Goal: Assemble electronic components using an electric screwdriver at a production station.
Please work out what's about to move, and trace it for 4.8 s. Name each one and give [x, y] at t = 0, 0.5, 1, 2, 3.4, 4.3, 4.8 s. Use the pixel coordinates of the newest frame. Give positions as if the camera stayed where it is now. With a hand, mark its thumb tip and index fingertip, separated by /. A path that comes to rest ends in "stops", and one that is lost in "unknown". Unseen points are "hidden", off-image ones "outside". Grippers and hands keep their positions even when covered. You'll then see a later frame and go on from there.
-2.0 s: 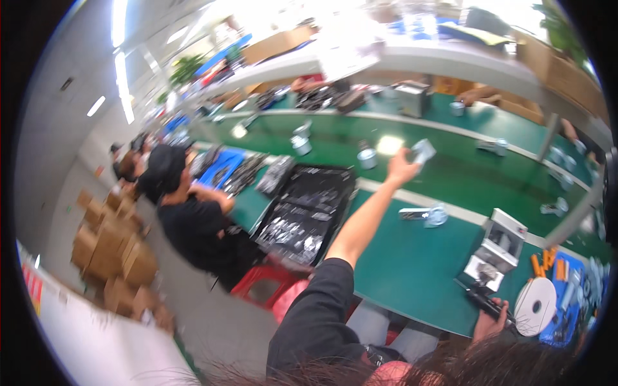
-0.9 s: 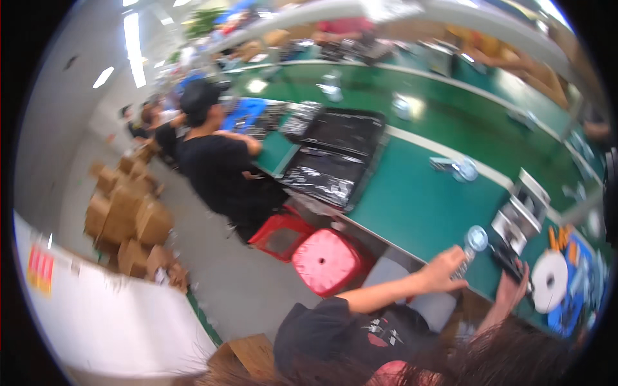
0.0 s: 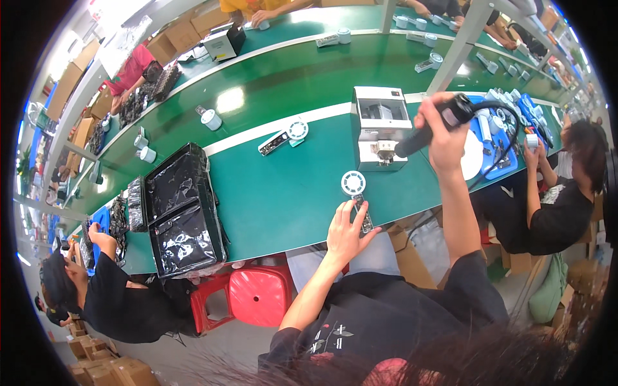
black electric screwdriver: [435, 126] [410, 120] [390, 157] [393, 165] [414, 119] [402, 201] [404, 206]
right hand: [423, 102]/[429, 103] [389, 106]/[399, 108] [364, 147]/[373, 144] [367, 166]/[378, 161] [393, 102]/[402, 106] [380, 196]/[389, 190] [378, 201]/[387, 197]

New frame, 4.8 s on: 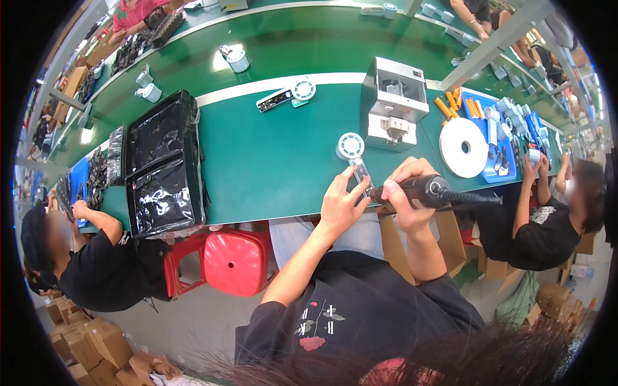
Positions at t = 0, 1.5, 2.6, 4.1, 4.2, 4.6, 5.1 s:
black electric screwdriver: [413, 191] [430, 171] [425, 181] [434, 115] [431, 116] [397, 125] [381, 130]
right hand: [386, 181]/[397, 178] [413, 154]/[424, 154] [400, 173]/[411, 169] [413, 93]/[422, 100] [409, 96]/[418, 102] [372, 109]/[380, 112] [351, 124]/[360, 126]

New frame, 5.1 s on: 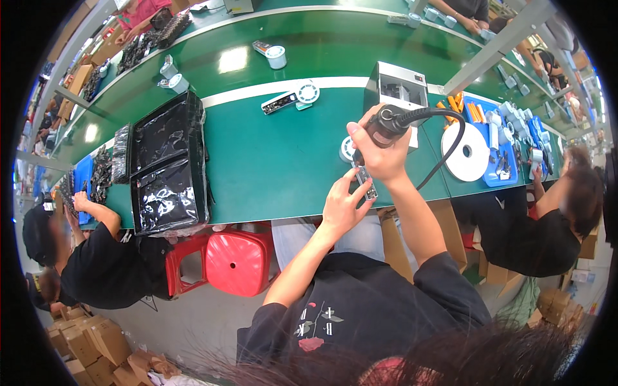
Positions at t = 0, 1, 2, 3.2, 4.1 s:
black electric screwdriver: [381, 132] [432, 194] stops
light blue handheld fan: [358, 164] [348, 131] [368, 33] stops
light blue handheld fan: [273, 55] [273, 55] [273, 55] [341, 172] [342, 166]
left hand: [371, 200]/[370, 181] [339, 147]/[328, 129] [318, 39]/[299, 20] [323, 164]/[351, 161] [359, 203]/[358, 180]
right hand: [352, 126]/[361, 128] [418, 177]/[423, 182] [417, 181]/[423, 184] [418, 175]/[422, 179] [421, 177]/[424, 180]

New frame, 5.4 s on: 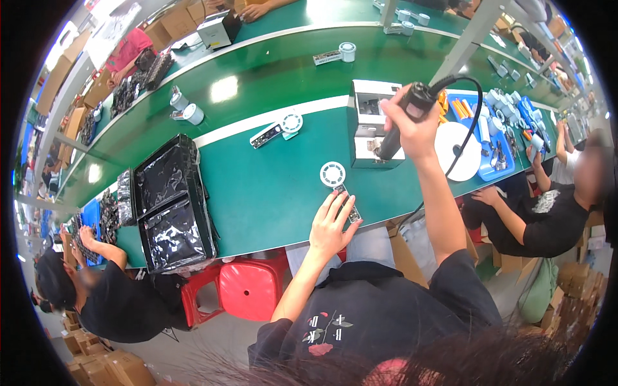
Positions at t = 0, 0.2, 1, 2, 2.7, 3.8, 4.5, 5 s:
black electric screwdriver: [406, 118] [397, 140] [365, 149] [419, 178] [398, 206] [414, 165] [409, 186] [434, 146]
right hand: [383, 106]/[390, 107] [374, 126]/[382, 123] [335, 150]/[345, 144] [405, 160]/[418, 156] [374, 200]/[386, 190] [401, 142]/[411, 141] [390, 177]/[401, 170] [426, 121]/[435, 120]

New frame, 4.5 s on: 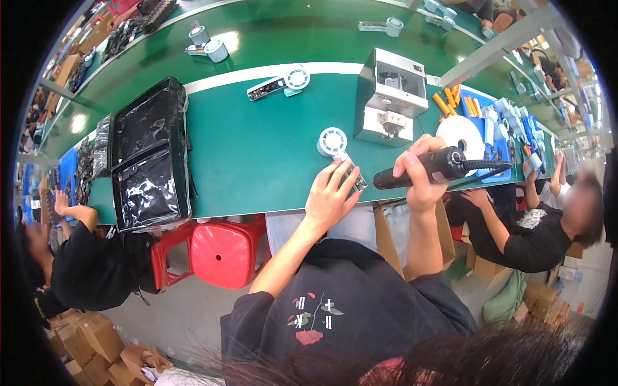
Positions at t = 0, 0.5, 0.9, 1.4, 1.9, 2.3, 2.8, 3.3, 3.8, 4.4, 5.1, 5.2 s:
black electric screwdriver: [422, 169] [456, 134] [434, 108] [446, 100] [402, 121] [375, 121] [371, 130] [426, 182] [413, 189] [409, 185] [413, 179] [413, 180]
light blue handheld fan: [340, 154] [340, 154] [338, 155] [340, 154] [339, 155] [340, 156] [340, 156] [342, 153] [378, 144] [329, 14] [341, 24] [341, 24]
light blue handheld fan: [210, 50] [210, 50] [210, 50] [210, 50] [210, 50] [210, 50] [210, 50] [210, 50] [210, 50] [210, 50] [261, 14] [265, 18]
left hand: [356, 192]/[357, 170] [355, 192]/[357, 171] [356, 192]/[356, 170] [357, 192]/[358, 170] [357, 191]/[358, 169] [357, 192]/[358, 170] [356, 193]/[358, 170] [351, 186]/[353, 165] [333, 168]/[331, 155] [286, 28]/[289, 26] [252, 47]/[239, 30] [253, 41]/[239, 32]
right hand: [403, 155]/[417, 151] [453, 107]/[462, 108] [419, 82]/[427, 91] [440, 67]/[447, 78] [384, 98]/[392, 96] [347, 104]/[360, 104] [334, 127]/[350, 121] [407, 169]/[416, 168] [399, 175]/[405, 177] [402, 170]/[405, 166] [402, 168]/[406, 169] [403, 168]/[407, 172]

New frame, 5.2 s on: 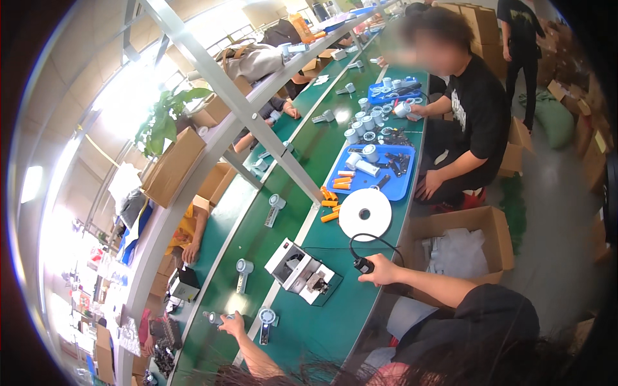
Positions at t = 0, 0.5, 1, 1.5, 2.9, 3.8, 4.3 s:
black electric screwdriver: [375, 271] [364, 270] [365, 271] [385, 267] [384, 271] [386, 271] [334, 255]
light blue handheld fan: [216, 318] [235, 345] [306, 344] [318, 331] stops
left hand: [236, 312]/[223, 315] [243, 347]/[236, 344] [303, 343]/[295, 336] [316, 332]/[319, 320] [353, 337]/[340, 335] [357, 330]/[342, 329] [357, 329]/[343, 328]
right hand: [360, 278]/[367, 274] [352, 278]/[357, 273] [351, 276]/[358, 273] [364, 267]/[368, 263] [367, 274]/[369, 269] [368, 273]/[370, 268] [317, 250]/[321, 246]

